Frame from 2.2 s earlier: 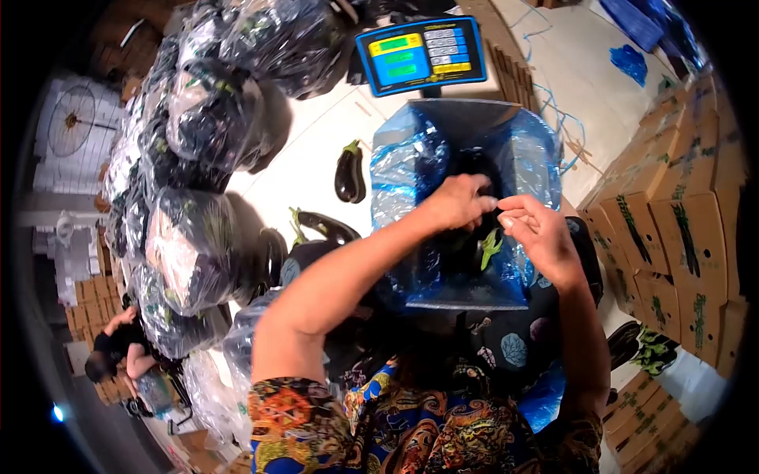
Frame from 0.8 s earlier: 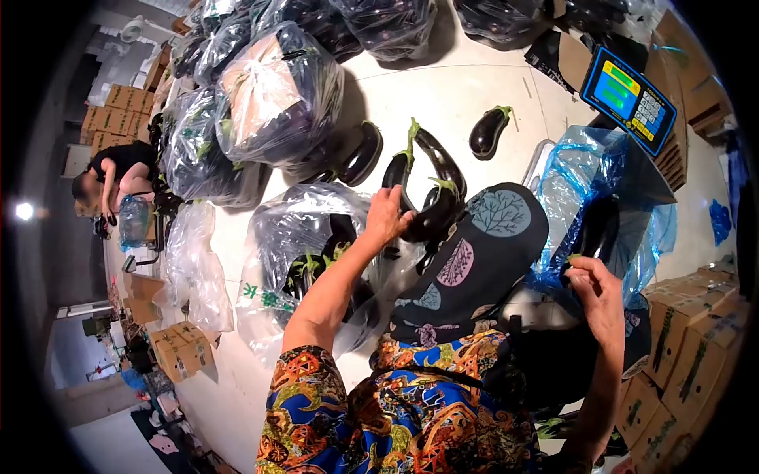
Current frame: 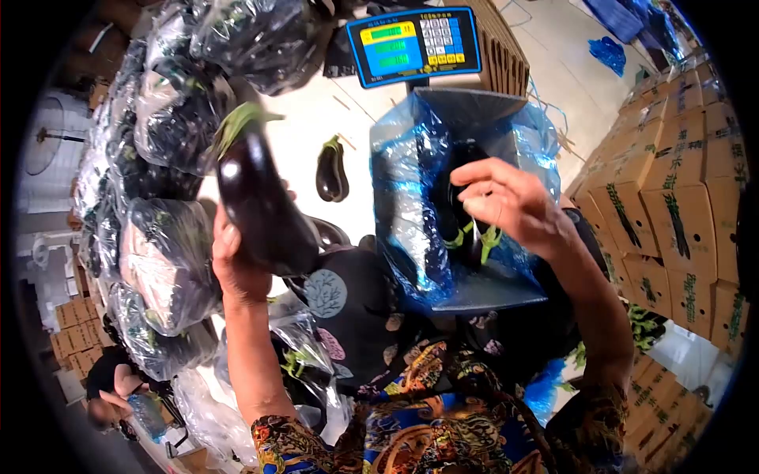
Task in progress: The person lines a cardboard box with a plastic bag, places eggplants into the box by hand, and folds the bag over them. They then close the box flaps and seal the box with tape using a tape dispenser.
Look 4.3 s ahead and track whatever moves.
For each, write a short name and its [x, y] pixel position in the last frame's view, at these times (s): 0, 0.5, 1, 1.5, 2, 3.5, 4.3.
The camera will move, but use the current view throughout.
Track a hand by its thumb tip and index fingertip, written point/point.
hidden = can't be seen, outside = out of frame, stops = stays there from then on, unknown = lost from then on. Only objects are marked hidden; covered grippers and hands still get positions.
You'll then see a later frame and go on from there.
thick eggplant with hooked stem: [261, 201] [519, 239] [484, 226] [469, 215] [463, 220] hidden hidden
long curved eggplant: [289, 268] [289, 268] [289, 268] [289, 268] [295, 275] [306, 175] [327, 173]
left hand: [223, 225]/[253, 170] [463, 252]/[467, 219] [337, 203]/[343, 193] [339, 290]/[343, 288] [291, 272]/[273, 274] [259, 152]/[296, 155] [317, 189]/[307, 164]
right hand: [468, 204]/[459, 181] [514, 197]/[501, 178] [482, 213]/[487, 201] [480, 223]/[475, 182] [481, 229]/[480, 186] [333, 223]/[332, 153] [384, 168]/[358, 158]

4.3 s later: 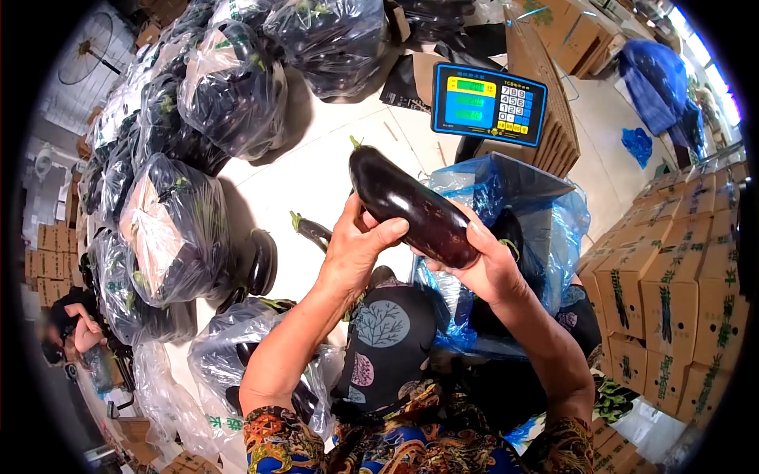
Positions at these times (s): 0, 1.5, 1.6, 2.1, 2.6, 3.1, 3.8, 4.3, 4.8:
long curved eggplant: [409, 207] [331, 200] [351, 200] [508, 270] [510, 272] [485, 279] [485, 255] stops
left hand: [407, 222]/[388, 191] [307, 184]/[330, 171] [330, 176]/[354, 163] [518, 261]/[489, 230] [513, 280]/[515, 221] [493, 269]/[518, 224] [527, 291]/[541, 255] [510, 308]/[529, 278] [495, 237]/[505, 205]
right hand: [473, 222]/[437, 202] [516, 250]/[527, 232] [501, 265]/[522, 237] [507, 276]/[515, 241] [503, 284]/[507, 266] [509, 273]/[516, 245] [548, 271]/[557, 247] [556, 270]/[564, 246] [556, 264]/[563, 245]

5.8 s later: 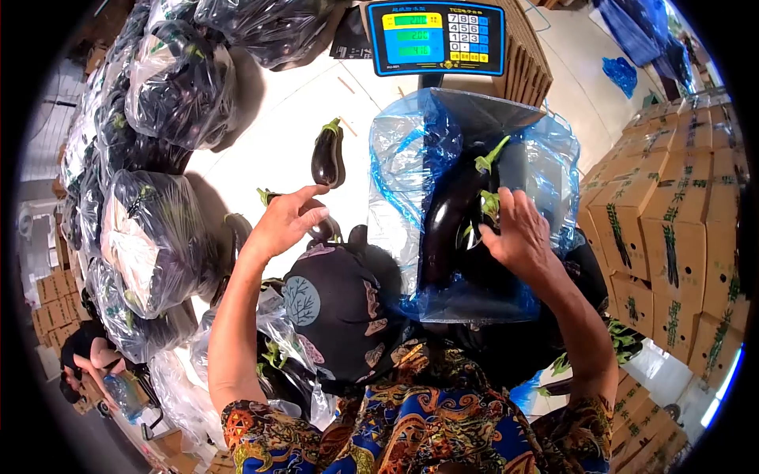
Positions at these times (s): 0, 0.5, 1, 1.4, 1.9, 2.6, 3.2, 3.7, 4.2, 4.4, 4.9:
thick eggplant with hooked stem: [492, 237] [488, 211] [461, 148] [260, 238] [290, 257] stops
slender dark eggplant: hidden hidden hidden hidden hidden [271, 397] [279, 397] [228, 406] [259, 414] [261, 415] hidden
open clear plastic bag: [273, 361] [273, 361] [273, 361] [273, 361] [273, 361] [273, 361] [272, 370] [266, 383] [260, 387] [262, 382] [252, 389]
left hand: [325, 212]/[325, 190] [460, 233]/[495, 200] [420, 216]/[444, 125] [260, 236]/[256, 241] [295, 325]/[301, 316] [302, 406]/[267, 395] [310, 382]/[307, 365] [241, 397]/[231, 381] [269, 407]/[258, 383] [267, 401]/[242, 388] [243, 341]/[230, 330]
right hand: [488, 228]/[503, 197] [492, 199]/[501, 177] [498, 60]/[490, 40] [395, 205]/[392, 195] [325, 244]/[321, 234] [314, 415]/[292, 408] [334, 405]/[317, 403] [324, 405]/[315, 397] [319, 398]/[287, 393] [333, 384]/[320, 381] [319, 379]/[305, 370]

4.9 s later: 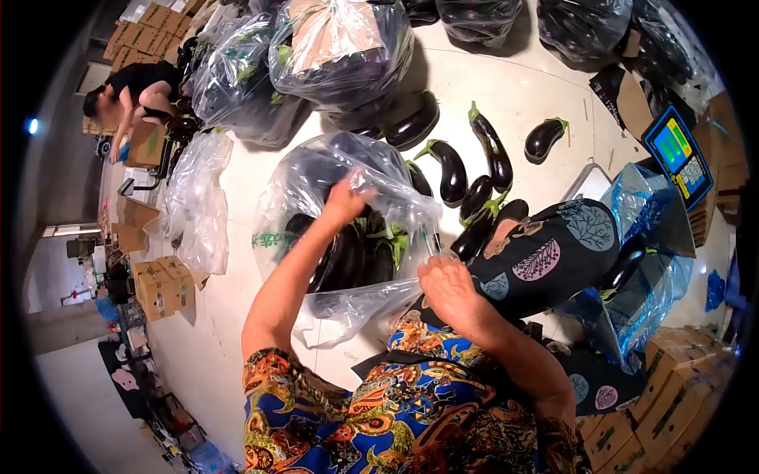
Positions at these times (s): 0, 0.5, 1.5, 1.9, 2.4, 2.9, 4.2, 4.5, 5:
large straight eggplant: hidden hidden [315, 197] [306, 193] [359, 195] [606, 246] [646, 282] [649, 284] [639, 288]
open clear plastic bag: [346, 235] [344, 233] [334, 236] [337, 228] [358, 256] [411, 246] stops
left hand: [372, 187]/[363, 168] [376, 173]/[372, 165] [314, 188]/[302, 167] [314, 214]/[298, 188] [286, 216]/[360, 203] [611, 161]/[582, 221] [672, 283]/[672, 244] [678, 286]/[682, 249] [663, 282]/[651, 246]
right hand: [434, 284]/[429, 265] [431, 249]/[429, 214] [367, 159]/[382, 165] [395, 145]/[404, 164] [429, 150]/[432, 150] [633, 271]/[674, 242] [599, 355]/[617, 340] [607, 349]/[614, 344] [640, 304]/[670, 299]

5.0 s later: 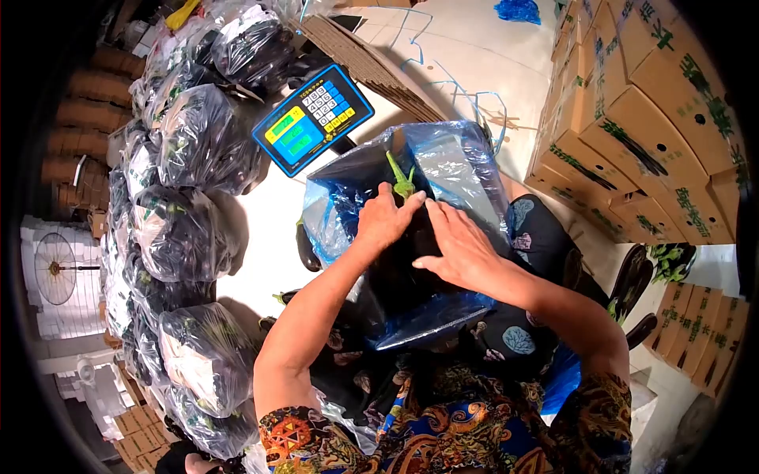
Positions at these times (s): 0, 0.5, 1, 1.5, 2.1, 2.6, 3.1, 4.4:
large straight eggplant: [410, 251] [415, 239] [412, 240] [415, 240] [402, 244] [399, 253] [403, 254] [430, 239]
left hand: [423, 195]/[387, 199] [387, 185]/[399, 168] [391, 183]/[397, 169] [377, 190]/[372, 183] [396, 176]/[388, 174] [386, 187]/[390, 170] [390, 222]/[387, 195] [383, 236]/[381, 215]
right hand: [423, 260]/[434, 199] [417, 245]/[421, 191] [402, 247]/[410, 185] [409, 241]/[406, 179] [409, 214]/[403, 175] [409, 221]/[404, 180] [408, 222]/[399, 180] [418, 205]/[410, 172]

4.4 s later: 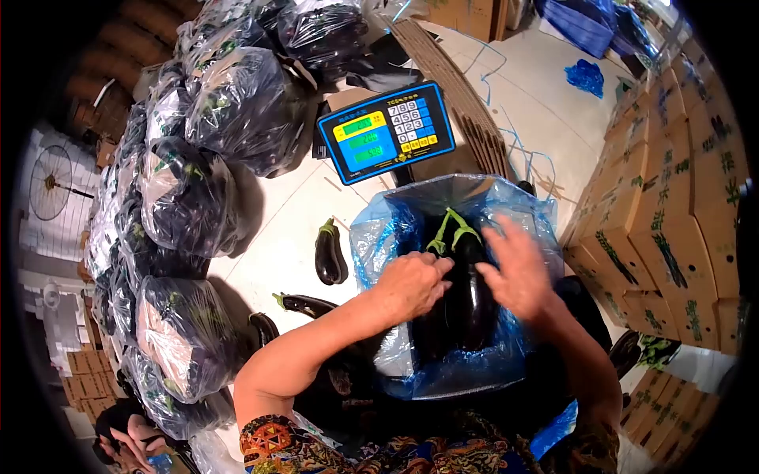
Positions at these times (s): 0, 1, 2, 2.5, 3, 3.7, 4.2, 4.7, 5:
blue plastic liner bag: [454, 287] [444, 284] [444, 300] [428, 302] [477, 301] [472, 305] [469, 307] [465, 304] [463, 304]
left hand: [443, 287]/[445, 264] [361, 192]/[361, 190] [370, 233]/[363, 204] [339, 219]/[341, 211] [428, 416]/[418, 403] [445, 230]/[430, 229] [428, 233]/[424, 224] [430, 229]/[417, 240] [429, 217]/[419, 229]
right hand: [488, 267]/[491, 232] [496, 185]/[501, 184] [528, 279]/[536, 253] [489, 341]/[483, 334] [587, 234]/[584, 226] [462, 267]/[461, 247] [458, 267]/[455, 241] [455, 260]/[465, 220] [449, 250]/[460, 218]

